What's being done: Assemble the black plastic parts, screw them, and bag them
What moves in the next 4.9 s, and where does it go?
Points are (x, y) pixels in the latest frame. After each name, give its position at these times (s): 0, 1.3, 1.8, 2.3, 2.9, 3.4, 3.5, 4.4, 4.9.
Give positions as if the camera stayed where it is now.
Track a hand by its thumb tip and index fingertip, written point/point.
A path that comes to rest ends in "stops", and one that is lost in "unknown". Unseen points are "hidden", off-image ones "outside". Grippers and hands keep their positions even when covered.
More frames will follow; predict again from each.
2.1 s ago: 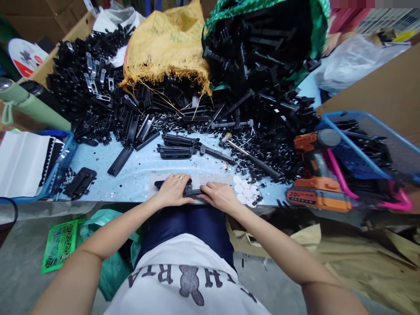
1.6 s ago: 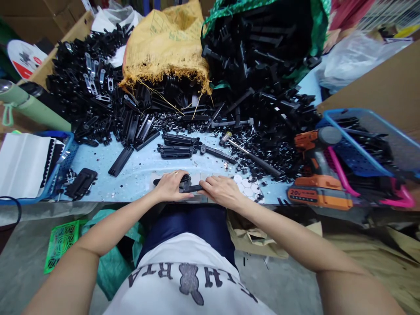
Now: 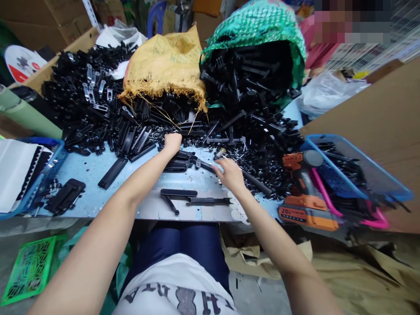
black plastic channel body: (179, 193) (178, 193) (178, 193) (177, 194) (206, 283) (175, 193) (171, 182) (170, 172) (170, 172)
black plastic T-ended strut: (209, 201) (209, 201) (209, 201) (200, 210) (208, 302) hidden hidden hidden hidden
black plastic channel body: hidden hidden hidden hidden hidden hidden hidden (192, 177) (176, 193)
left hand: (176, 142)/(176, 141) (162, 187)/(162, 182) (163, 193)/(168, 188) (171, 201)/(175, 190) (176, 254)/(188, 254) (184, 209)/(185, 187) (181, 192)/(183, 178) (119, 145)/(114, 143) (164, 195)/(164, 186)
right hand: (212, 167)/(214, 164) (195, 197)/(193, 195) (198, 202)/(192, 194) (198, 207)/(193, 193) (230, 265)/(207, 248) (184, 157)/(183, 145) (192, 142)/(192, 133) (185, 175)/(181, 173) (183, 201)/(181, 188)

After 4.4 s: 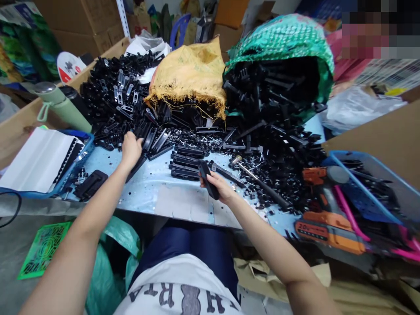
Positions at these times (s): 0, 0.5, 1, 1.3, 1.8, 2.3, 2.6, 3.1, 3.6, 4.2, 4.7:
black plastic T-ended strut: (228, 176) (228, 176) (228, 176) (228, 176) (228, 176) (229, 174) (213, 209) (213, 211) (213, 211) (224, 213) (224, 213)
black plastic channel body: (209, 179) (190, 194) (200, 187) (201, 184) (200, 186) (185, 193) (184, 195) (182, 196) (183, 198) (190, 195) (193, 197)
short black plastic link: hidden (181, 190) (192, 189) (196, 186) hidden hidden hidden hidden hidden hidden (183, 207)
left hand: (142, 143)/(138, 140) (181, 194)/(181, 185) (193, 195)/(197, 183) (194, 192)/(198, 179) (194, 188)/(200, 178) (192, 197)/(198, 191) (201, 204)/(203, 194) (204, 218)/(201, 198) (206, 216)/(202, 202) (249, 189)/(248, 190) (177, 190)/(179, 192)
right hand: (205, 176)/(199, 174) (199, 202)/(196, 190) (201, 195)/(197, 178) (202, 194)/(199, 175) (199, 197)/(201, 176) (226, 180)/(230, 175) (210, 215)/(214, 211) (209, 216)/(212, 213) (210, 214)/(213, 210) (284, 186)/(287, 180) (269, 183)/(276, 184)

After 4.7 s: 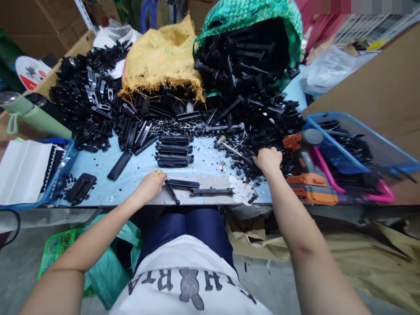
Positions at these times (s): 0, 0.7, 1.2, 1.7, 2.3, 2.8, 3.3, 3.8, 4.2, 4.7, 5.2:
black plastic T-ended strut: (211, 192) (211, 192) (211, 192) (211, 192) (202, 191) (202, 190) (210, 240) hidden hidden hidden hidden
black plastic channel body: (182, 184) (183, 182) (181, 186) (182, 186) (180, 187) (183, 186) (192, 234) (174, 169) (171, 171) stops
black plastic channel body: hidden hidden hidden hidden hidden hidden hidden hidden (183, 114) (195, 179) (194, 182)
left hand: (164, 178)/(166, 181) (168, 183)/(171, 179) (166, 187)/(168, 182) (165, 188)/(168, 182) (194, 200)/(193, 184) (187, 195)/(182, 185) (169, 232)/(195, 219) (179, 179)/(181, 167) (104, 148)/(99, 147) (168, 184)/(171, 179) (177, 183)/(180, 173)
right hand: (253, 157)/(260, 157) (228, 147)/(228, 145) (210, 143)/(209, 141) (200, 184)/(197, 187) (198, 199)/(193, 186) (200, 197)/(210, 190) (212, 224)/(192, 208) (187, 123)/(186, 119) (184, 125)/(186, 125) (198, 185)/(202, 171) (192, 182)/(190, 170)

